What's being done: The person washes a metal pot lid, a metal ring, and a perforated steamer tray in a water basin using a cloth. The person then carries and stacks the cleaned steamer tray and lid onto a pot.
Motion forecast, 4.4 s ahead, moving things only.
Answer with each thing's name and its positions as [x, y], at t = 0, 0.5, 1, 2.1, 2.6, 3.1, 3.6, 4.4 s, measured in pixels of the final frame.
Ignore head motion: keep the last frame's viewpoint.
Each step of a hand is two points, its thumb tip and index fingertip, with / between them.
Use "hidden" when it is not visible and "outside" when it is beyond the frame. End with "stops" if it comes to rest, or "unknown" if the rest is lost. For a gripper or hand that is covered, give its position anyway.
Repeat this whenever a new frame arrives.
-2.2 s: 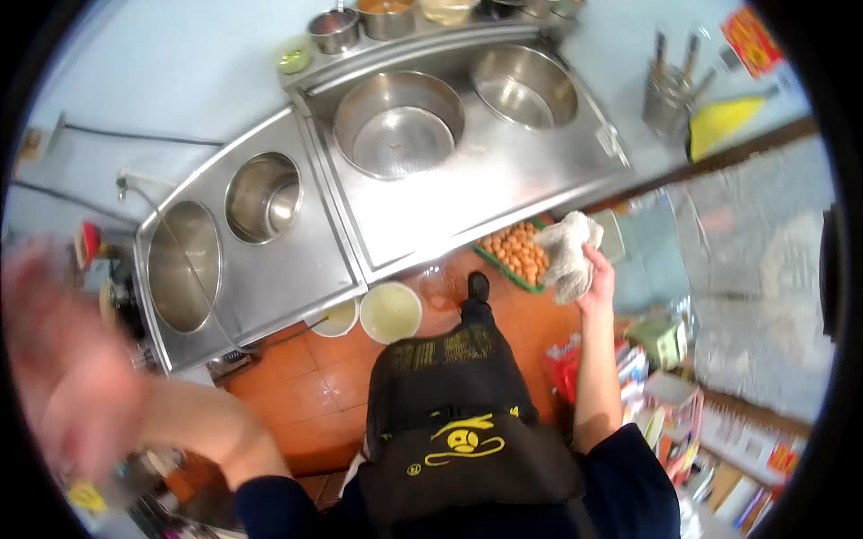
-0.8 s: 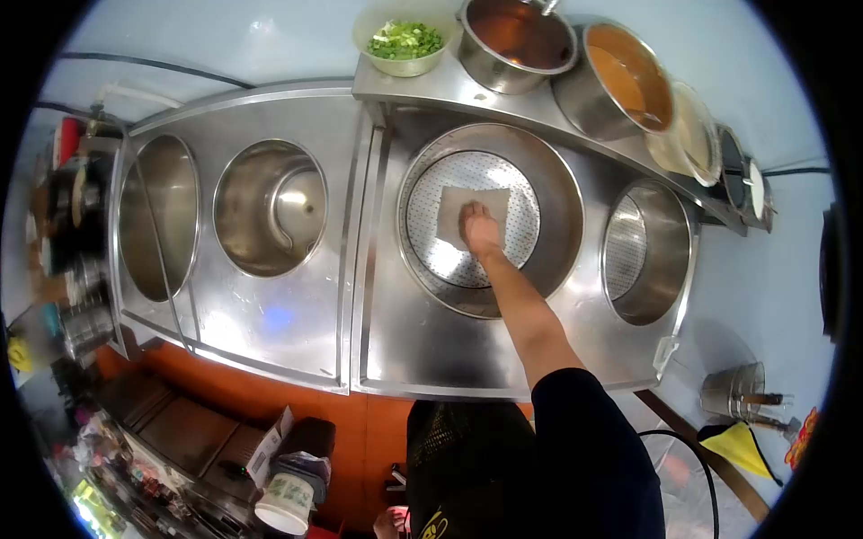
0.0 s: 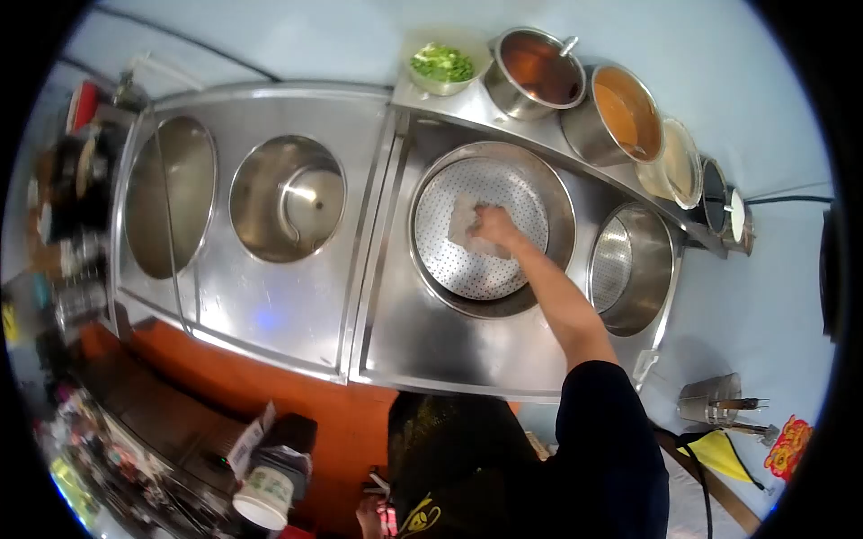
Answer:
beige cleaning cloth: [473, 225] [495, 266] [142, 332] [194, 214] [212, 219] [165, 231] [157, 203] [112, 232]
large perforated steamer tray: [481, 228] [476, 289] [155, 324] [202, 209] [216, 207] [183, 207] stops
left hand: [375, 498]/[378, 496] [347, 493]/[353, 491] [284, 499]/[288, 498] [170, 448]/[173, 450] [159, 432]/[163, 434] [156, 430]/[161, 431] [177, 431]/[180, 430] [193, 440]/[195, 439]
right hand: [472, 230]/[476, 213] [494, 269]/[500, 253] [132, 343]/[141, 312] [197, 216]/[193, 199] [212, 226]/[217, 216] [166, 215]/[167, 215] [155, 190]/[156, 191] [108, 221]/[110, 234]

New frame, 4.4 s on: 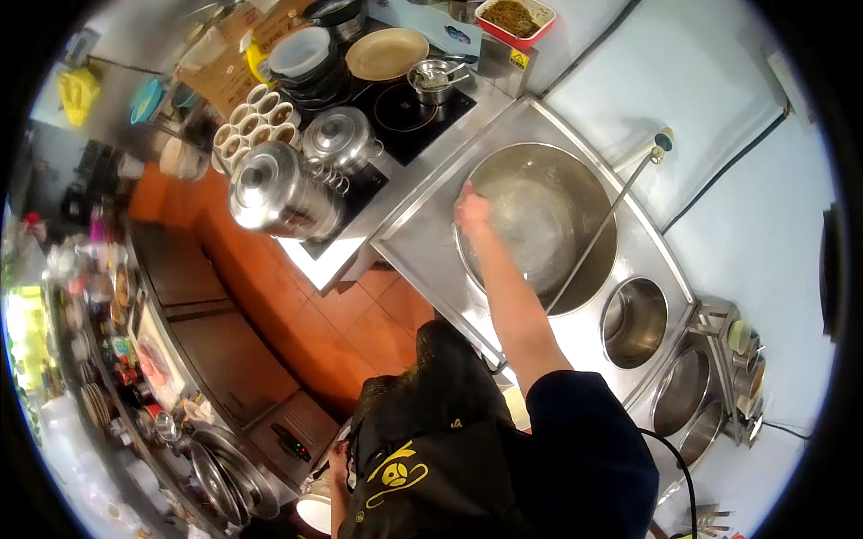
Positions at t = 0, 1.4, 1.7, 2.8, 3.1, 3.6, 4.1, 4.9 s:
beige cleaning cloth: [467, 199] [640, 496] [655, 494] [688, 420] [681, 417] [679, 417] [713, 442] [659, 445]
perforated steamer tray with ring base: hidden [688, 453] [688, 453] [687, 423] [681, 421] [682, 423] [714, 448] [641, 474]
left hand: [345, 443]/[349, 443] [412, 466]/[413, 465] [452, 489]/[452, 493] [565, 504]/[559, 507] [572, 511]/[562, 510] [566, 515]/[559, 513] [557, 505]/[554, 507] [436, 521]/[437, 519]
right hand: [468, 181]/[462, 198] [654, 492]/[651, 489] [665, 497]/[662, 492] [682, 431]/[682, 427] [680, 420]/[681, 417] [681, 421]/[683, 415] [713, 447]/[713, 444] [661, 451]/[665, 444]

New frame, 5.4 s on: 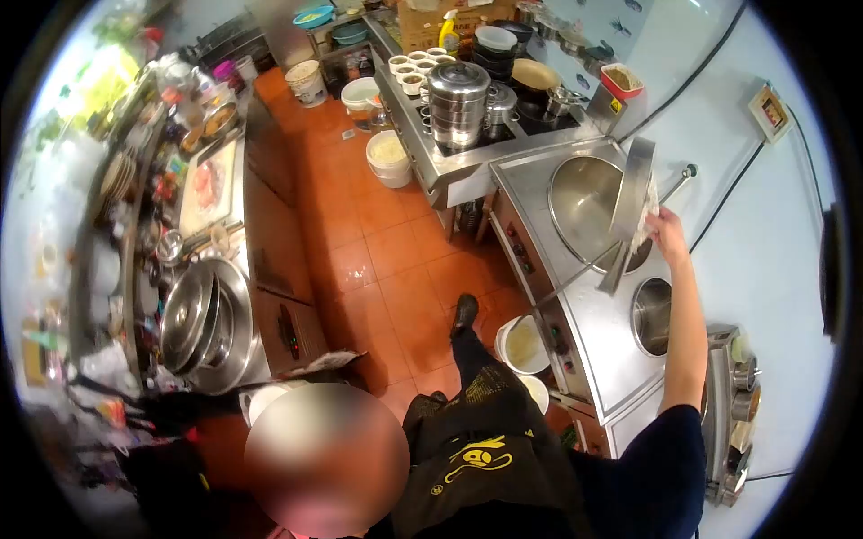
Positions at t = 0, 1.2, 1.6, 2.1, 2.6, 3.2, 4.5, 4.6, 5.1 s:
beige cleaning cloth: [647, 216] [570, 217] [571, 216] [586, 231] [565, 212] [556, 218] [581, 259] [573, 244] [589, 205]
perforated steamer tray with ring base: [632, 213] [578, 222] [578, 222] [582, 236] [575, 237] [576, 239] [575, 239] [575, 237] [586, 226]
left hand: [382, 449]/[385, 450] [395, 223]/[393, 229] [529, 165]/[531, 165] [583, 173]/[583, 171] [582, 176]/[579, 171] stops
right hand: [648, 216]/[644, 210] [575, 221]/[577, 221] [567, 224]/[582, 222] [575, 227]/[584, 225] [563, 210]/[562, 208] [553, 215]/[552, 216] [567, 252]/[576, 256] [559, 237]/[562, 244] [582, 215]/[588, 207]

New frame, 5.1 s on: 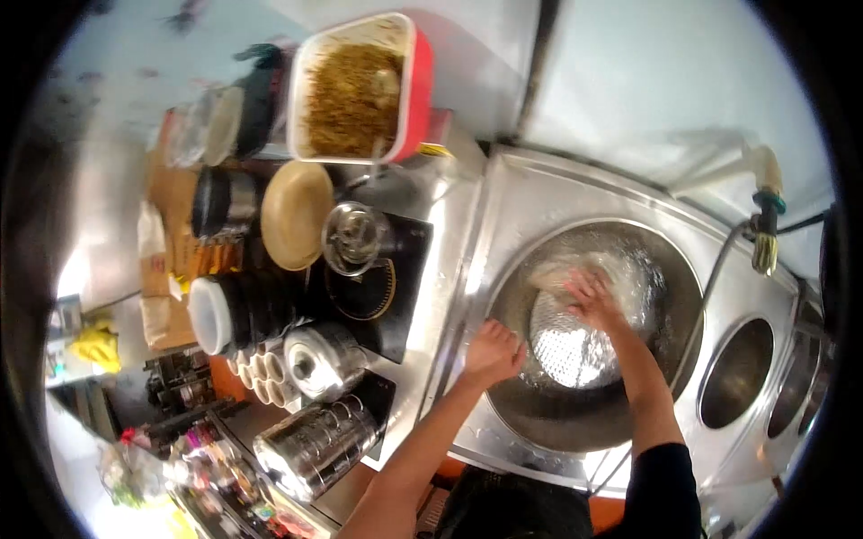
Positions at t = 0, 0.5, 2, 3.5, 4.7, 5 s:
beige cleaning cloth: [566, 276] [585, 361] [586, 363] [572, 319] [612, 350] [624, 360]
perforated steamer tray with ring base: [587, 323] [584, 329] [585, 335] [568, 324] [607, 360] [598, 355]
left hand: [523, 345]/[511, 343] [524, 342]/[513, 343] [525, 345]/[512, 346] [524, 347]/[511, 348] [532, 439]/[545, 420] [552, 446]/[549, 433]
right hand: [569, 311]/[567, 282] [567, 397]/[567, 375] [560, 392]/[569, 368] [572, 326]/[574, 325] [626, 341]/[607, 340] [611, 348]/[609, 350]

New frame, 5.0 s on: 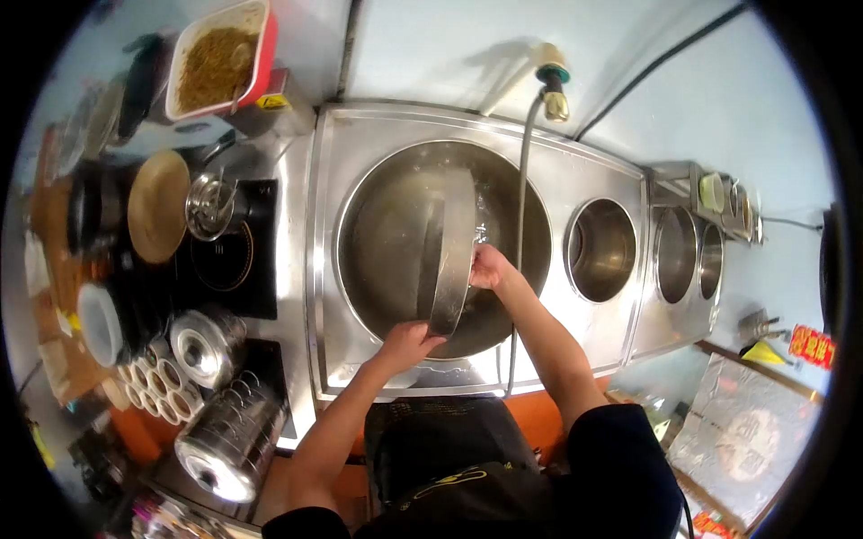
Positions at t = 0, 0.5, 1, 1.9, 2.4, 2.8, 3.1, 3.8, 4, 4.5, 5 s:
beige cleaning cloth: [477, 256] [494, 243] [457, 258] [438, 183] [439, 253] [482, 239] [476, 249] [488, 257] [491, 241] [468, 230] [435, 265]
perforated steamer tray with ring base: [449, 253] [441, 263] [430, 252] [444, 257] [439, 249] [449, 248] [471, 253] [468, 242] [483, 239] [461, 231] [469, 232]
left hand: [440, 342]/[432, 333] [436, 297]/[432, 290] [417, 228]/[411, 228] [457, 313]/[458, 285] [437, 260]/[441, 263] [436, 244]/[440, 243] [423, 229]/[438, 232] [410, 253]/[433, 250] [446, 268]/[459, 277] [438, 266]/[450, 220] [450, 257]/[455, 217]
right hand: [461, 250]/[459, 250] [491, 251]/[495, 243] [470, 250]/[457, 248] [436, 173]/[424, 182] [447, 254]/[445, 250] [499, 228]/[484, 226] [464, 275]/[471, 244] [507, 244]/[491, 236] [501, 220]/[488, 223] [486, 212]/[468, 219] [439, 253]/[431, 252]

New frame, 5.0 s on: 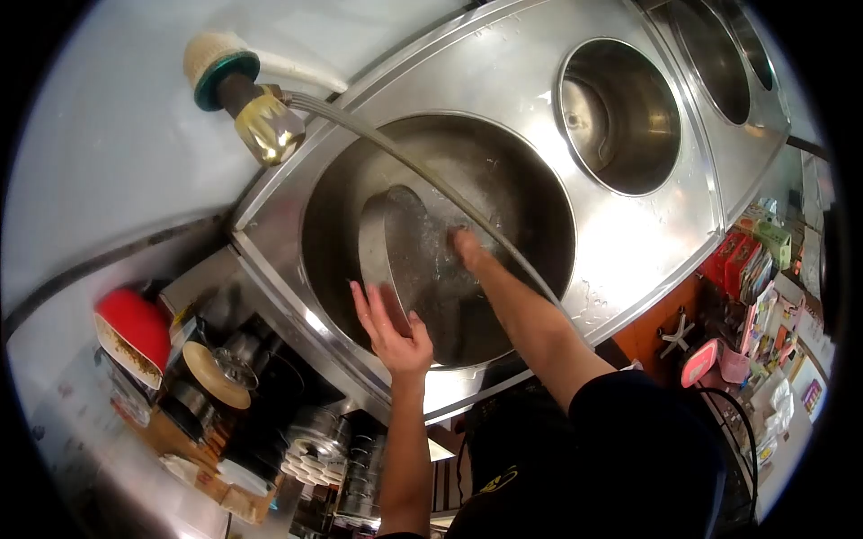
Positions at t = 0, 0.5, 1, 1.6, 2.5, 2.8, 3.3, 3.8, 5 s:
beige cleaning cloth: [453, 243] [381, 205] [448, 323] [385, 204] [463, 238] [446, 229] [377, 361] [429, 320] hidden
perforated steamer tray with ring base: [409, 274] [397, 274] [400, 273] [402, 274] [390, 282] [388, 286] [402, 286] [413, 296] [385, 507]
left hand: [408, 315]/[372, 284] [397, 310]/[365, 274] [395, 296]/[361, 273] [399, 298]/[366, 271] [389, 302]/[354, 274] [404, 299]/[365, 266] [411, 291]/[380, 269] [410, 313]/[364, 290] [328, 509]/[302, 535]
right hand: [448, 229]/[442, 230] [377, 204]/[370, 213] [453, 330]/[447, 329] [386, 186]/[375, 191] [470, 217]/[474, 213] [464, 206]/[442, 211] [369, 359]/[351, 324] [421, 328]/[421, 307] [476, 244]/[479, 259]

